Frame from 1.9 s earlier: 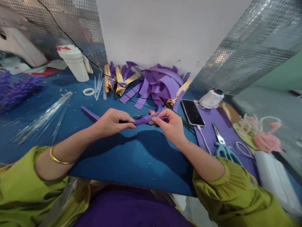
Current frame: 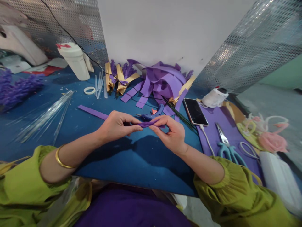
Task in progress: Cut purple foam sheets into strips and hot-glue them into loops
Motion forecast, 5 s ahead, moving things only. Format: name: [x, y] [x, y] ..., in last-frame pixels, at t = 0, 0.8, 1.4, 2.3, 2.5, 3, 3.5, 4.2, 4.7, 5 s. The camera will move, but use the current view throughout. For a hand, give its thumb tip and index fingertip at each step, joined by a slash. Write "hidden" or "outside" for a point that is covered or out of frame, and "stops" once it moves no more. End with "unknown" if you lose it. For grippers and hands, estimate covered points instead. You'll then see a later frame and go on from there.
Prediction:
purple foam strip: [144, 124] [146, 126] [144, 124] [138, 117] [137, 121] [93, 118] stops
blue hot glue gun: [150, 117] [150, 117] [150, 117] [150, 117] [150, 117] [150, 117] [153, 120] [158, 123] [158, 128] [156, 128]
left hand: [142, 127]/[142, 127] [143, 129]/[143, 129] [142, 128]/[141, 129] [135, 118]/[131, 120] [135, 122]/[133, 121] [131, 123]/[132, 125] [132, 127]/[129, 131] [131, 128]/[129, 128] [130, 128]/[126, 129] [130, 128]/[126, 129]
right hand: [150, 126]/[154, 128] [148, 129]/[150, 132] [153, 125]/[156, 127] [159, 115]/[162, 119] [151, 120]/[155, 123] [158, 118]/[155, 119] [164, 118]/[153, 114] [159, 127]/[157, 124] [153, 135]/[161, 130] [151, 136]/[159, 130]

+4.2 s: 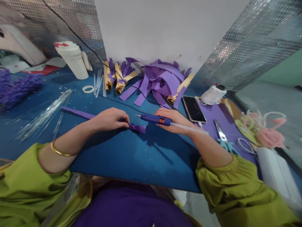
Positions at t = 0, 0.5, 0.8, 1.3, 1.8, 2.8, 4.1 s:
purple foam strip: [91, 117] [92, 117] [92, 117] [92, 117] [90, 116] [84, 114] [79, 112]
blue hot glue gun: [155, 119] [155, 123] stops
left hand: [130, 125]/[128, 126] [129, 125]/[125, 126] [129, 126]/[125, 127] [129, 126]/[125, 127] [127, 125]/[123, 125] [123, 123]/[120, 123] [120, 121]/[116, 122]
right hand: [158, 124]/[155, 122] [152, 132]/[159, 127] [150, 133]/[158, 128] [148, 133]/[161, 128] [149, 133]/[162, 127] [149, 133]/[161, 128] [149, 135]/[161, 129]

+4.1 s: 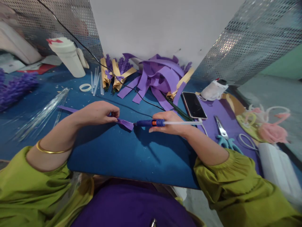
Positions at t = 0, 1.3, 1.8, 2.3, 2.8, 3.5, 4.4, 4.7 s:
purple foam strip: [75, 111] [71, 113] [85, 115] [92, 117] [95, 120] [97, 121] stops
blue hot glue gun: [151, 123] [150, 114] [146, 112] stops
left hand: [118, 120]/[114, 120] [119, 101]/[117, 101] [129, 111]/[127, 112] [132, 116]/[130, 117] [136, 120]/[136, 124] [140, 122]/[139, 122] [142, 126]/[141, 125] [140, 124]/[140, 125]
right hand: [148, 132]/[160, 127] [160, 118]/[150, 111] [158, 111]/[156, 103] [150, 116]/[153, 113] [150, 114]/[154, 115] [149, 115]/[155, 118] [145, 123]/[149, 124] [145, 123]/[148, 124]

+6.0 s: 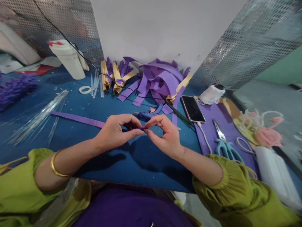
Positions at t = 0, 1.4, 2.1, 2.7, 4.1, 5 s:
purple foam strip: [101, 124] [93, 122] [99, 123] [92, 121] [96, 121] [101, 125]
left hand: [143, 131]/[141, 130] [132, 116]/[123, 127] [141, 123]/[141, 122] [131, 112]/[132, 116] [136, 123]/[136, 124] [141, 130]/[140, 133]
right hand: [145, 130]/[148, 126] [145, 128]/[149, 124] [145, 130]/[148, 128] [147, 128]/[150, 125] [153, 120]/[149, 117] [144, 127]/[142, 130]

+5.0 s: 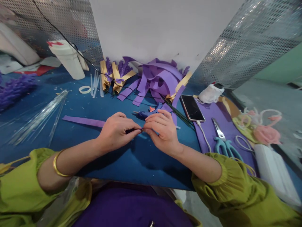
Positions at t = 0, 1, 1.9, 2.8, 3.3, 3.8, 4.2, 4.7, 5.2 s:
purple foam strip: [101, 124] [101, 124] [102, 119] [108, 121] [108, 121] [109, 120] [109, 120] [109, 117] [109, 115]
left hand: [141, 129]/[140, 132] [141, 125]/[141, 126] [144, 111]/[145, 113] [148, 115]/[145, 119] [147, 115]/[145, 120] [147, 116]/[145, 121] [146, 116]/[145, 120] [145, 116]/[146, 118] [145, 116]/[146, 117]
right hand: [144, 126]/[142, 129] [146, 121]/[147, 126] [151, 110]/[150, 107] [152, 111]/[153, 114] [150, 113]/[151, 115] [149, 114]/[150, 116] [148, 114]/[147, 114] stops

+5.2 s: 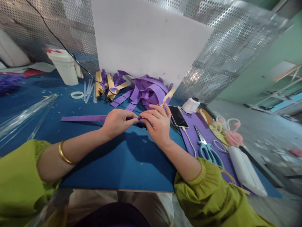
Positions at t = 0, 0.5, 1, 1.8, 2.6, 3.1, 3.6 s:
purple foam strip: [103, 118] [104, 118] [104, 117] [140, 118] stops
right hand: [142, 117]/[139, 117] [142, 118]/[139, 119] [141, 117]/[139, 119] [145, 115]/[143, 117] [144, 116]/[143, 119] stops

